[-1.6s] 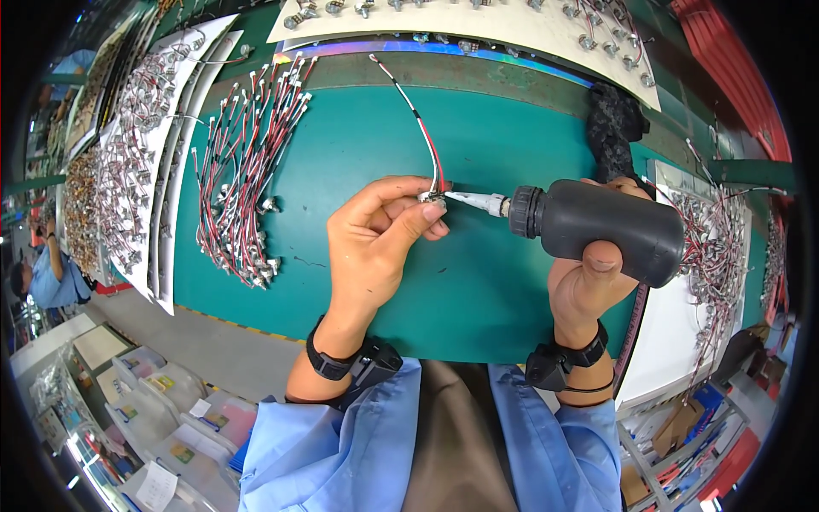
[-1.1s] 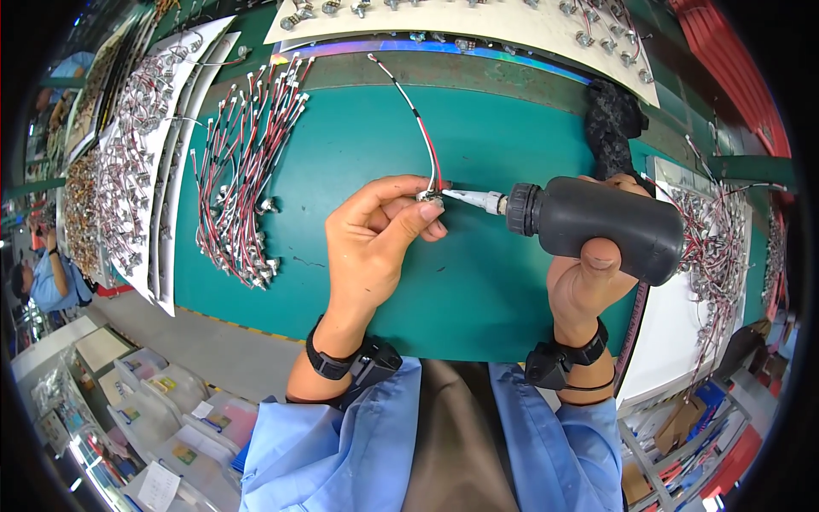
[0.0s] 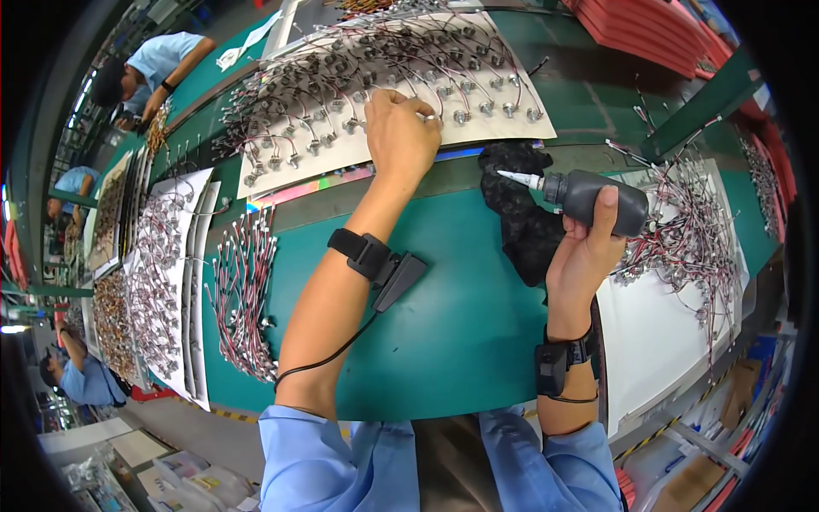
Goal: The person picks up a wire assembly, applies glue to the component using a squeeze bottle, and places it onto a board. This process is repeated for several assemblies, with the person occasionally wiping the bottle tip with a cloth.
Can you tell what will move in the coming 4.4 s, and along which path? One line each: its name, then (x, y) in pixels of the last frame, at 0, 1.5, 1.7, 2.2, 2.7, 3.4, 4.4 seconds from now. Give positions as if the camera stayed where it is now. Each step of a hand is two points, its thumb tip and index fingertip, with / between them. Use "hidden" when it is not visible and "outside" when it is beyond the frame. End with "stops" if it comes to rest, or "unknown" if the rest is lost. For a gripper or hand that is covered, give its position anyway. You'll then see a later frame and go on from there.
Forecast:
black squeeze glue bottle: (589, 200) (484, 219) (492, 222) (490, 255) (464, 288) stops
wire assembly with metal component: hidden (277, 314) (271, 314) (324, 244) (343, 248) stops
left hand: (436, 122)/(426, 114) (296, 351)/(283, 353) (296, 348)/(283, 346) (354, 297)/(349, 283) (370, 303)/(365, 289) stops
right hand: (617, 190)/(599, 199) (510, 197)/(497, 213) (514, 200)/(500, 212) (521, 259)/(508, 209) (470, 321)/(496, 233) (464, 324)/(492, 236) (460, 319)/(492, 236)

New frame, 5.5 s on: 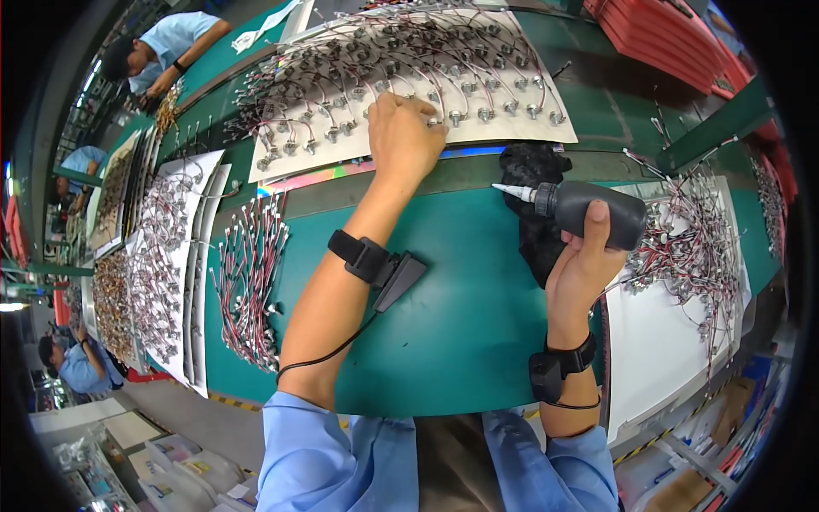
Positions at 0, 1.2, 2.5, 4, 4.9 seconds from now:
black squeeze glue bottle: (589, 211) (542, 210) (491, 282) (493, 283) (552, 224)
wire assembly with metal component: hidden (275, 320) (352, 227) (358, 234) (316, 207)
left hand: (441, 128)/(427, 115) (287, 353)/(277, 351) (395, 291)/(387, 273) (393, 290)/(387, 274) (348, 260)/(336, 242)
right hand: (604, 202)/(600, 201) (570, 193)/(558, 202) (494, 313)/(528, 226) (485, 315)/(533, 231) (549, 216)/(553, 207)

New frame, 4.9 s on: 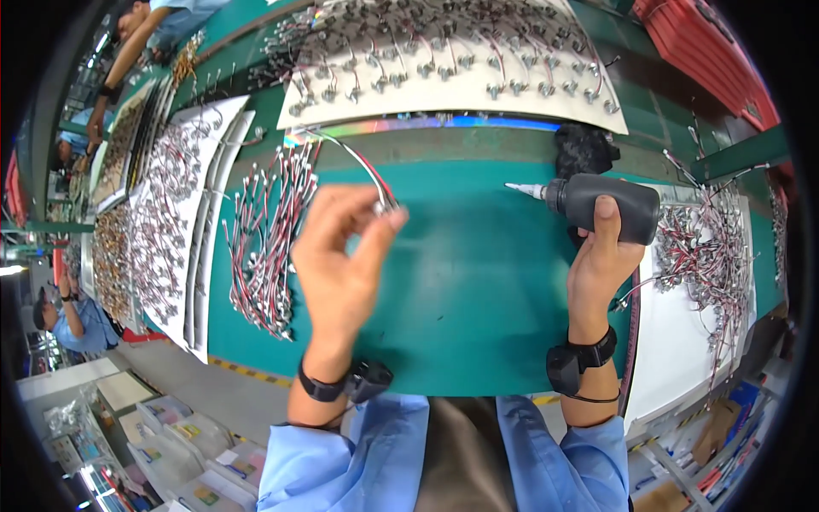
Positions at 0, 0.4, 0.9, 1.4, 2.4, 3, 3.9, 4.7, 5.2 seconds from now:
black squeeze glue bottle: (604, 206) (616, 197) (629, 199) (600, 195) (601, 198) (597, 224) (573, 251) (573, 251) hidden
wire assembly with metal component: (358, 156) (453, 54) hidden hidden hidden hidden hidden hidden hidden
wire assembly with metal component: hidden hidden hidden hidden (300, 260) (401, 162) (424, 168) stops
left hand: (391, 219)/(379, 198) (457, 93)/(447, 73) (397, 249)/(385, 229) (287, 317)/(277, 315) (302, 310)/(296, 304) (423, 232)/(421, 213) (442, 245)/(444, 228) stops
right hand: (605, 197)/(604, 189) (620, 187)/(618, 183) (651, 191)/(637, 189) (625, 181)/(610, 190) (622, 185)/(608, 197) (632, 233)/(616, 183) (585, 278)/(606, 203) (580, 276)/(612, 203) unknown

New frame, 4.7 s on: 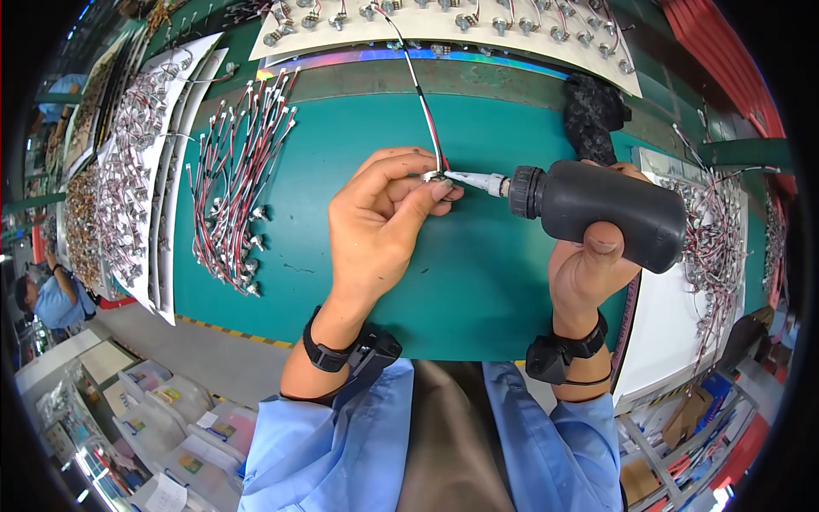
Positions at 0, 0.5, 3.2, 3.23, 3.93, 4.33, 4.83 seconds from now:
black squeeze glue bottle: (594, 209) hidden (659, 165) (658, 163) (687, 176) (687, 173) (621, 143)
black cloth: (594, 115) (594, 115) (594, 115) (594, 115) (594, 115) (588, 187) (542, 208)
wire assembly with metal component: (420, 93) (422, 96) outside outside outside outside hidden
left hand: (435, 188)/(436, 167) (433, 189)/(435, 168) (369, 76)/(359, 58) (370, 53)/(357, 40) (519, 108)/(498, 84) (557, 168)/(537, 154) (487, 149)/(492, 141)

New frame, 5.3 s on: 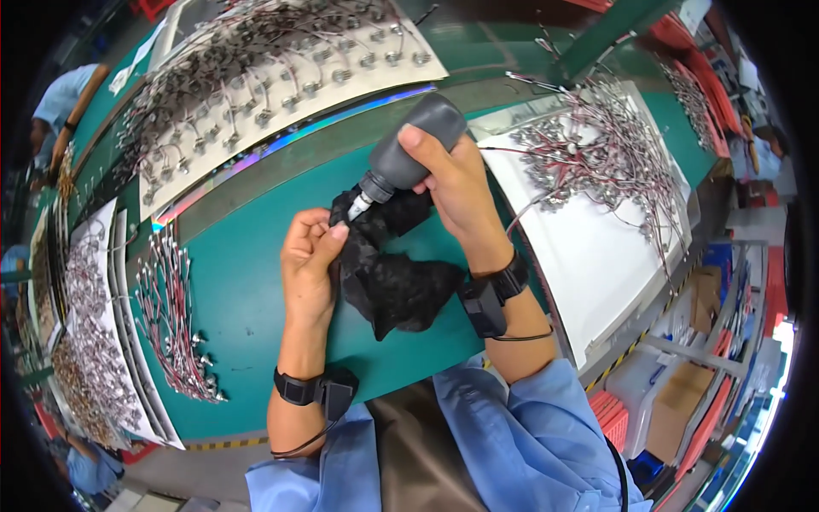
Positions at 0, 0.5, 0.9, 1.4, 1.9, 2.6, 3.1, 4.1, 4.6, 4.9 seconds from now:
black squeeze glue bottle: (412, 147) (553, 115) (425, 154) (423, 134) (411, 151) (397, 161) (379, 122) (413, 125) (392, 149) (392, 166)
black cloth: (388, 265) (399, 206) (392, 135) stops
wire assembly with metal component: hidden hidden hidden hidden (156, 326) (138, 281) (101, 272) (165, 216) (195, 211) (228, 213)
left hand: (343, 230)/(333, 216) (346, 189)/(342, 181) (377, 255)/(355, 226) (212, 373)/(207, 375) (174, 353)/(180, 353) (142, 308)/(146, 296) (108, 310)/(114, 293) (201, 256)/(211, 240) (249, 256)/(255, 236) (280, 263)/(278, 248)
right hand: (410, 132)/(409, 137) (573, 107)/(551, 105) (471, 131)/(439, 135) (448, 116)/(433, 127) (436, 131)/(421, 142) (417, 135)/(396, 130) (404, 77)/(383, 94) (450, 92)/(422, 97) (415, 134)/(395, 102) (411, 161)/(393, 118)

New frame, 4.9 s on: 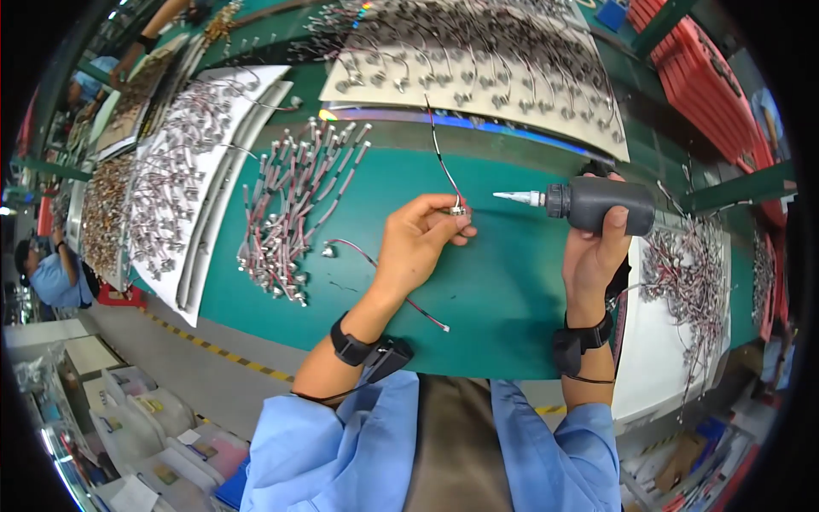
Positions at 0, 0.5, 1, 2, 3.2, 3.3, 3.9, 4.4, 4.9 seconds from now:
black squeeze glue bottle: (599, 205) (593, 221) (586, 240) (579, 242) (578, 241) (578, 241) (579, 239) (610, 203) (610, 197)
wire assembly with metal component: (438, 151) (443, 174) (444, 179) (448, 180) (443, 179) (443, 180) (442, 175) (378, 73) (425, 61)
left hand: (460, 219)/(462, 206) (462, 238)/(463, 221) (464, 243)/(464, 228) (465, 245)/(465, 225) (465, 244)/(462, 227) (466, 244)/(463, 228) (462, 243)/(460, 224) (393, 114)/(374, 99) (435, 102)/(428, 85)
right hand: (624, 211)/(607, 174) (622, 236)/(605, 190) (602, 264)/(607, 201) (589, 266)/(603, 204) (585, 268)/(602, 205) (584, 270)/(603, 206) (576, 262)/(601, 206) (622, 196)/(618, 191) (614, 189)/(612, 191)

